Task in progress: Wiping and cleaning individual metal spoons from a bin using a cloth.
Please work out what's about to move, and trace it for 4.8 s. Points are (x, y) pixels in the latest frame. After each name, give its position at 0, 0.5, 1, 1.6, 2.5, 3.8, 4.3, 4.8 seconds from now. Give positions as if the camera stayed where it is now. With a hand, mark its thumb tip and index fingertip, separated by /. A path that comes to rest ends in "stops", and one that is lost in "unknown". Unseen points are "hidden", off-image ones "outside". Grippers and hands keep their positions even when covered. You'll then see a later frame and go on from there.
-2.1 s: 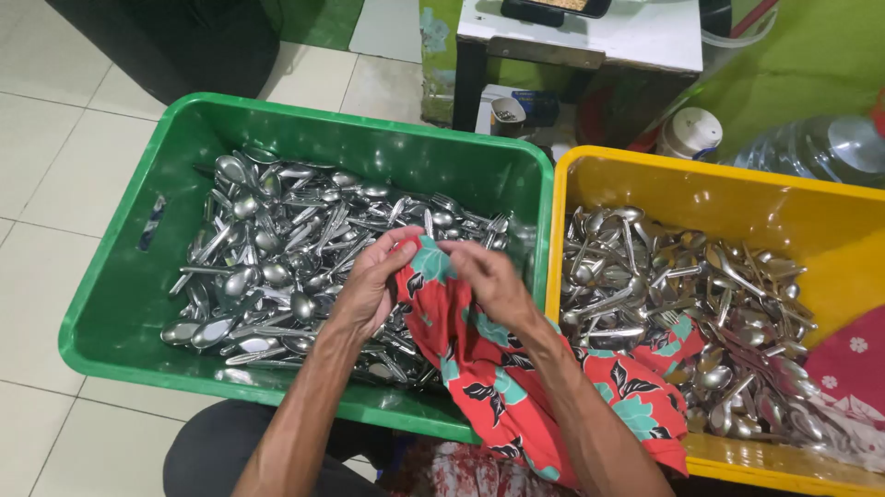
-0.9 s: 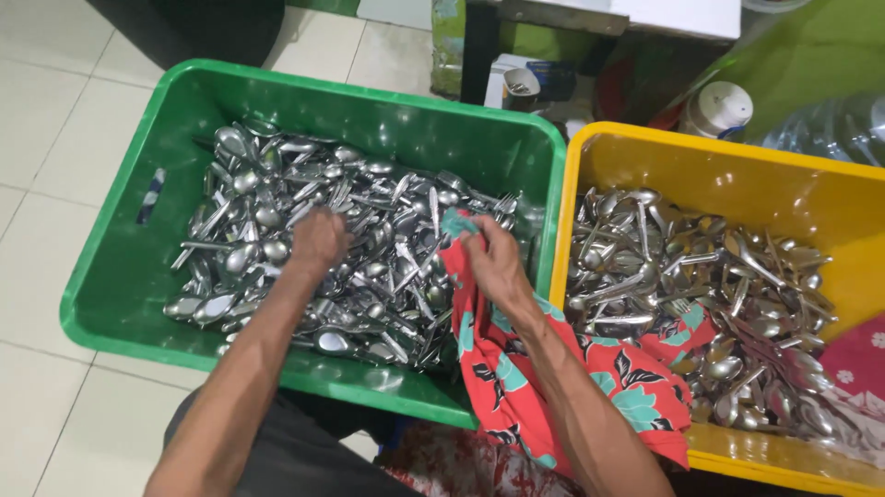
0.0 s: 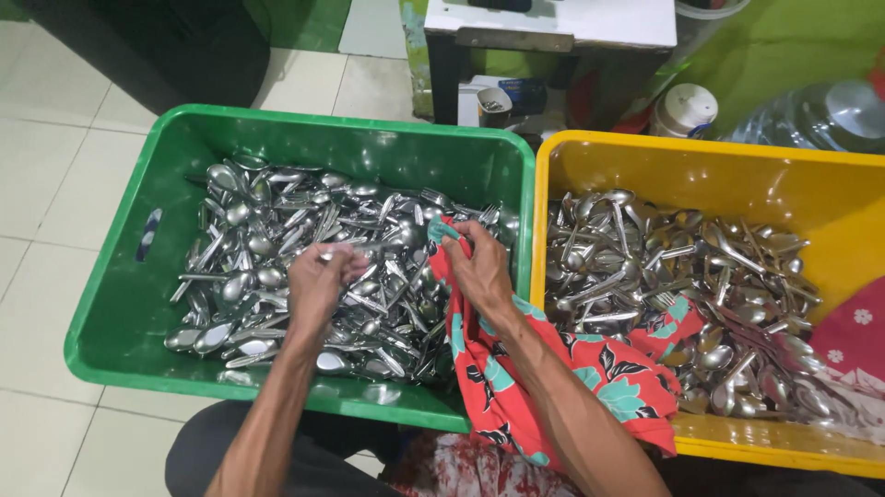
red floral cloth: (532, 366) (546, 374) (530, 369) (526, 380) (538, 384) (540, 378) (544, 376) (528, 386)
metal spoon: (371, 247) (396, 253) (400, 265) (388, 260) (387, 229) (413, 279) (360, 268) (422, 307)
left hand: (346, 250)/(348, 250) (372, 259)/(376, 257) (342, 259)/(348, 259) (349, 249)/(354, 249) (398, 268)/(410, 260) (416, 288)/(416, 273) (353, 304)/(369, 273) (378, 270)/(380, 277)
right hand: (445, 243)/(448, 231) (454, 231)/(452, 227) (455, 242)/(455, 234) (441, 264)/(434, 258) (450, 251)/(442, 236) (423, 263)/(423, 253) (478, 233)/(480, 226) (431, 284)/(434, 270)

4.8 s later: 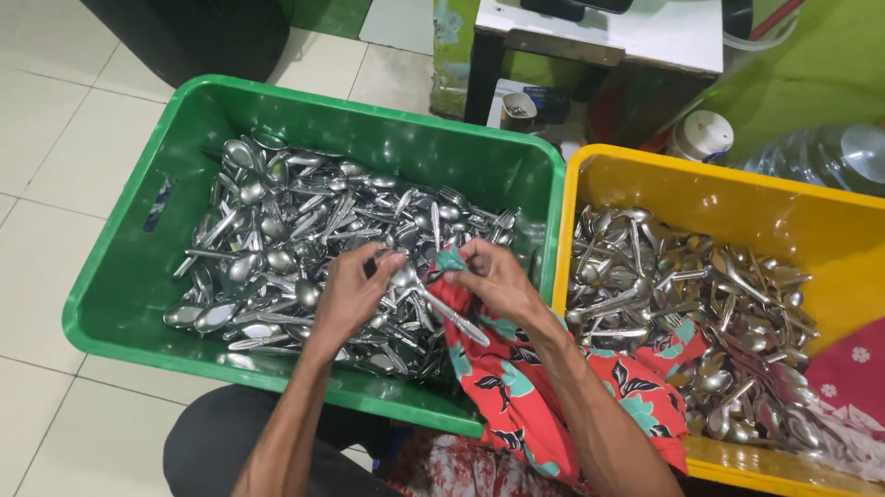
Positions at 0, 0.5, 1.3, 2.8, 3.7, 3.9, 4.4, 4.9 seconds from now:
red floral cloth: (539, 389) (538, 392) (538, 387) (558, 386) (552, 389) (552, 388) (556, 393) (544, 384)
metal spoon: (437, 302) (433, 295) (434, 231) (441, 268) (431, 265) (440, 273) (438, 276) (426, 254)
left hand: (396, 262)/(397, 269) (408, 256)/(410, 264) (414, 278)/(420, 275) (432, 281)/(449, 298) (421, 280)/(439, 283) (434, 284)/(450, 292) (434, 290)/(445, 301) (417, 274)/(430, 273)
right hand: (448, 281)/(452, 267) (426, 290)/(426, 290) (455, 266)/(451, 269) (459, 244)/(464, 243) (455, 248)/(453, 226) (454, 244)/(452, 230) (439, 260)/(438, 252) (485, 237)/(483, 249)

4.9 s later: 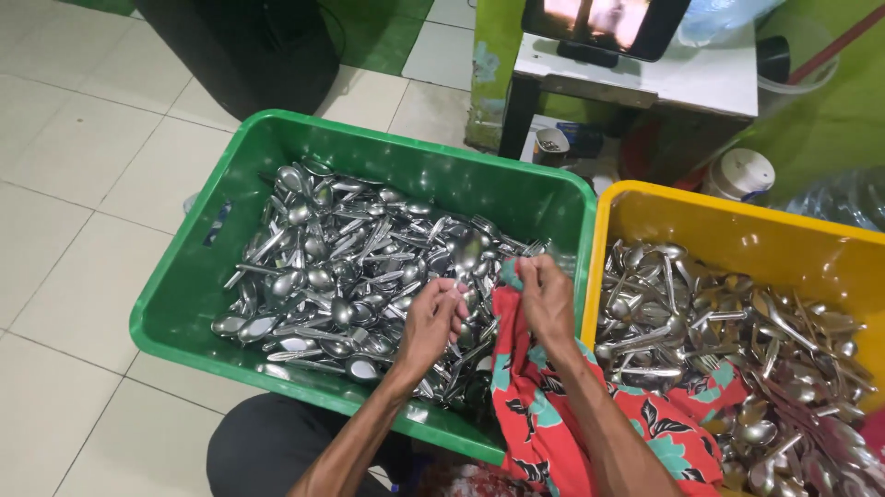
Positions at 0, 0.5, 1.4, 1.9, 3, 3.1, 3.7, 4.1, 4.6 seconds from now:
red floral cloth: (574, 414) (561, 407) (580, 413) (581, 411) (541, 396) (542, 400) (575, 420) stops
metal spoon: (462, 276) (473, 297) (468, 281) (460, 285) (424, 255) (430, 263) (478, 297) (460, 286) (438, 273)
left hand: (452, 295)/(464, 294) (470, 298)/(475, 303) (468, 295)/(477, 305) (456, 300)/(471, 319) (455, 270)/(433, 281) (453, 278)/(439, 292) (491, 318)/(486, 338) (450, 275)/(463, 302) (457, 285)/(473, 284)
right hand: (521, 263)/(517, 275) (520, 267)/(513, 261) (515, 271)/(510, 256) (529, 254)/(523, 249) (498, 310)/(486, 303) (498, 304)/(488, 302) (492, 292)/(485, 295) (465, 312)/(474, 333) (469, 316)/(481, 335)

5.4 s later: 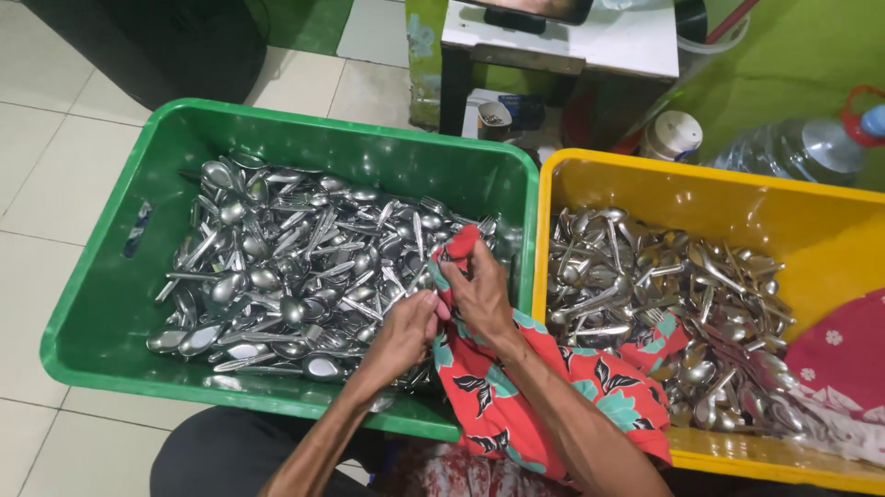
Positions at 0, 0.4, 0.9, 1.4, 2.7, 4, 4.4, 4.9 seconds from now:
red floral cloth: (526, 387) (530, 385) (524, 381) (533, 389) (504, 375) (505, 384) (496, 380) (521, 379)
metal spoon: (440, 290) (419, 276) (419, 280) (404, 260) hidden hidden hidden hidden
left hand: (425, 296)/(445, 318) (409, 296)/(426, 295) (407, 294)/(421, 274) (405, 263)/(410, 289) (406, 271)/(404, 263) (413, 270)/(423, 269) (404, 264)/(409, 277) (346, 235)/(352, 228)
right hand: (446, 267)/(450, 255) (487, 257)/(465, 283) (470, 249)/(442, 284) (425, 293)/(432, 310) (432, 279)/(427, 270) (448, 268)/(445, 271) (441, 262)/(432, 262) (450, 252)/(444, 233)

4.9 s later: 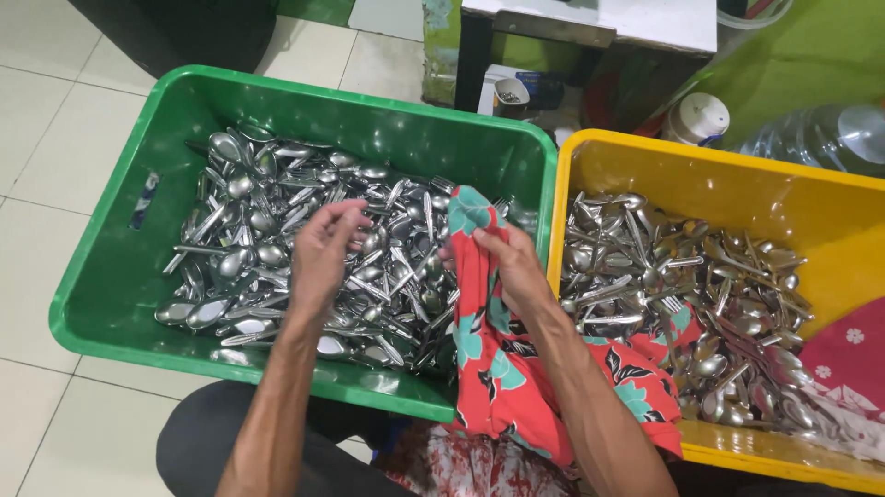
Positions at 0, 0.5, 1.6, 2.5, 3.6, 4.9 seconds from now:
red floral cloth: (532, 366) (539, 372) (539, 369) (543, 373) (539, 370) (548, 375)
left hand: (355, 213)/(362, 206) (360, 295)/(365, 291) (402, 274)/(410, 264) (422, 278)/(435, 284) (415, 276)/(436, 280) (427, 275)/(438, 284)
right hand: (463, 233)/(457, 214) (481, 223)/(471, 223) (473, 226)/(469, 212) (462, 236)/(465, 237) (497, 218)/(495, 215) (461, 234)/(451, 224)

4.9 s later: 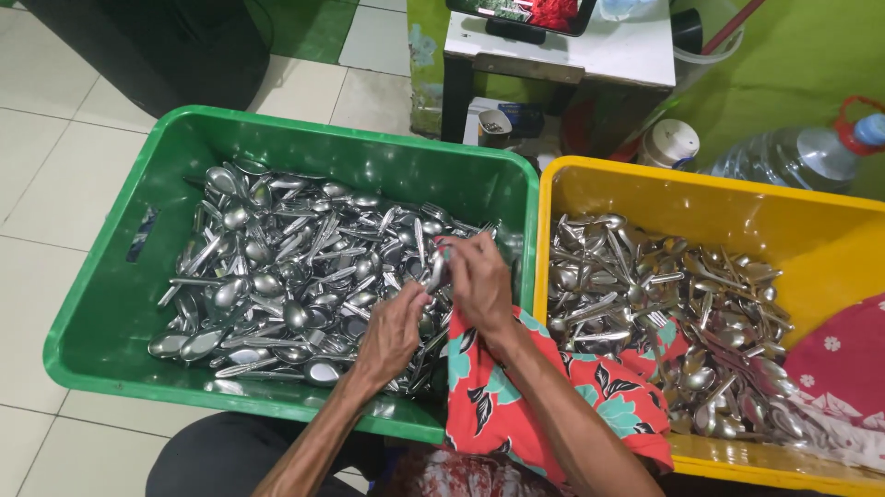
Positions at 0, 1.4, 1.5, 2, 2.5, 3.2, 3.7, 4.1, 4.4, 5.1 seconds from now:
red floral cloth: (539, 387) (535, 390) (533, 390) (536, 392) (533, 393) (524, 400) (532, 397) (532, 393) stops
metal spoon: (433, 280) (431, 307) (413, 294) (399, 285) (414, 302) (393, 281) (381, 273) (410, 292) (413, 291) (409, 310)
left hand: (420, 294)/(431, 303) (402, 262)/(429, 265) (400, 264)/(421, 256) (376, 254)/(402, 248) (390, 258)/(416, 252) (383, 267)/(401, 259) (386, 294)/(383, 294) (403, 307)/(412, 311) (401, 295)/(412, 303) (400, 287)/(416, 299)
right hand: (451, 254)/(442, 245) (422, 282)/(417, 275) (416, 285)/(408, 280) (410, 315)/(409, 316) (411, 298)/(411, 290) (424, 294)/(424, 304) (473, 260)/(468, 256) (429, 264)/(427, 260) (435, 266)/(428, 261) (461, 253)/(457, 248)

